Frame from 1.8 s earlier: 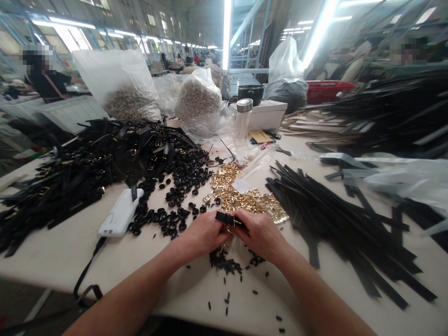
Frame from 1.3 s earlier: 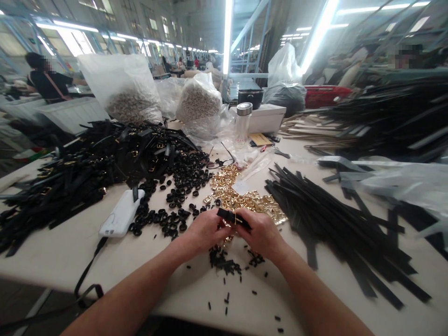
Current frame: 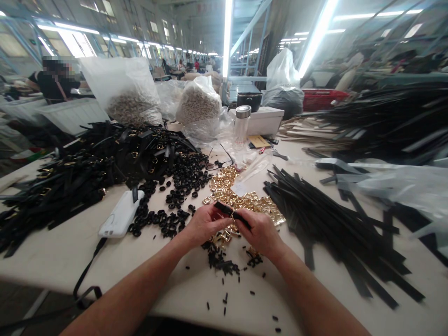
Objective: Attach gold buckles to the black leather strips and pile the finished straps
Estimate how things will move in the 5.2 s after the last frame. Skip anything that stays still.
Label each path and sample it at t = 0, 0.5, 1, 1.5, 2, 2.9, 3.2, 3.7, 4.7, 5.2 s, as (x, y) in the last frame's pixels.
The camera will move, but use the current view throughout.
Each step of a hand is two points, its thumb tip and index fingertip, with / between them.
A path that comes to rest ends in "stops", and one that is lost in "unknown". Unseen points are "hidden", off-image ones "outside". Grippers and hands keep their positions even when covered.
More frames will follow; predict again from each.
black leather strap with gold buckle: (233, 215) (225, 204) (222, 205) (203, 188) hidden hidden hidden hidden hidden hidden
left hand: (234, 221)/(233, 217) (221, 203)/(219, 200) (229, 211)/(229, 213) (196, 184)/(197, 189) (202, 187)/(200, 180) (226, 223)/(231, 219) (224, 216)/(227, 212) (182, 190)/(181, 179) (115, 153)/(123, 148) (138, 167)/(139, 156)
right hand: (235, 219)/(234, 220) (235, 218)/(236, 222) (233, 221)/(234, 223) (232, 221)/(232, 222) (233, 222)/(232, 224) (233, 221)/(231, 221) (239, 212)/(239, 214) (253, 204)/(251, 206) (277, 201)/(274, 199) (310, 208)/(317, 201)

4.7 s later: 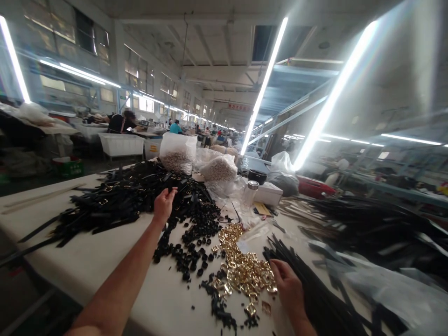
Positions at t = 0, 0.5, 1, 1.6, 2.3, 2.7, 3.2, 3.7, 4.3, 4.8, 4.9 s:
black leather strip: hidden hidden (305, 283) (245, 252) (238, 255) (240, 255) (244, 242) (240, 253) (239, 259) stops
left hand: (173, 193)/(176, 190) (184, 206)/(185, 199) (227, 251)/(232, 250) (229, 241)/(232, 242) (230, 242)/(230, 240) (231, 244)/(230, 242) (233, 247)/(231, 247) (229, 240)/(228, 240) (228, 243)/(227, 241) (231, 246)/(229, 243) (231, 246)/(229, 243)
right hand: (273, 264)/(271, 264) (300, 282)/(307, 279) (303, 282)/(303, 276) (264, 252)/(255, 236) (241, 260)/(240, 251) (243, 258)/(242, 251) (249, 255)/(245, 258) (245, 256)/(242, 270) (240, 264)/(242, 268) (239, 264)/(241, 262) (239, 264)/(241, 262)

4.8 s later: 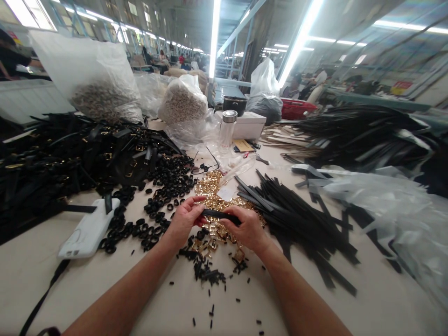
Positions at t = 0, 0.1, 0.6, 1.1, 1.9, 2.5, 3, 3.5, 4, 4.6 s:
left hand: (206, 204)/(206, 199) (207, 205)/(206, 199) (216, 212)/(214, 204) (216, 213)/(214, 203) (180, 198)/(180, 197) (181, 198)/(183, 195) (183, 204)/(183, 206) (181, 207)/(184, 209) (212, 213)/(206, 215) (212, 213)/(208, 212)
right hand: (221, 219)/(223, 215) (221, 219)/(223, 215) (213, 224)/(213, 215) (218, 222)/(219, 217) (227, 214)/(233, 220) (227, 214)/(231, 219) (225, 215)/(230, 218) (225, 216)/(228, 219) (225, 218)/(224, 218) (223, 219)/(223, 219)

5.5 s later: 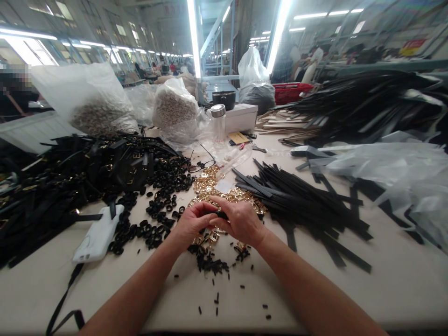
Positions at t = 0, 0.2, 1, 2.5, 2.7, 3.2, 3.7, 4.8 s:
black leather strip: (221, 215) (220, 217) (219, 210) stops
left hand: (218, 215)/(215, 211) (219, 216)/(216, 211) (212, 208)/(208, 206) (216, 218)/(218, 215) (217, 218)/(218, 216) (217, 221)/(214, 221) stops
right hand: (209, 220)/(210, 199) (206, 227)/(206, 203) (214, 213)/(220, 210) (220, 208)/(224, 207) stops

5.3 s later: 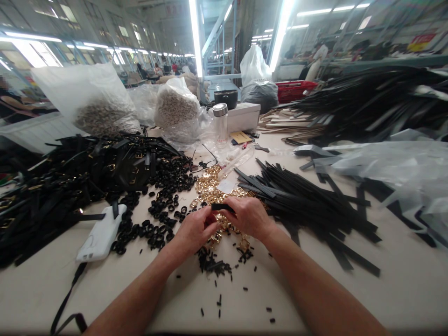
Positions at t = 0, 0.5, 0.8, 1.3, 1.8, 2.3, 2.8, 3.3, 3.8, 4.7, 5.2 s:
left hand: (218, 223)/(215, 223) (218, 223)/(215, 224) (218, 223)/(214, 224) (219, 223)/(215, 224) (219, 223)/(216, 224) (219, 223)/(215, 224) (220, 224)/(216, 224) (220, 224)/(217, 224) (219, 224)/(217, 224) (215, 214)/(218, 215) (216, 213)/(215, 216)

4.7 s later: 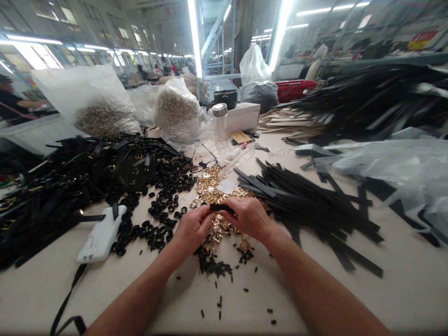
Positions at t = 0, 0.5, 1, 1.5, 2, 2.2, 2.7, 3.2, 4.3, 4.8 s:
right hand: (219, 211)/(224, 208) (218, 213)/(222, 209) (217, 213)/(220, 209) (218, 213)/(222, 211) (215, 218)/(222, 215) (215, 218)/(222, 216) (217, 216)/(220, 213) (217, 214)/(218, 209) (216, 215)/(218, 211) (216, 217)/(219, 216)

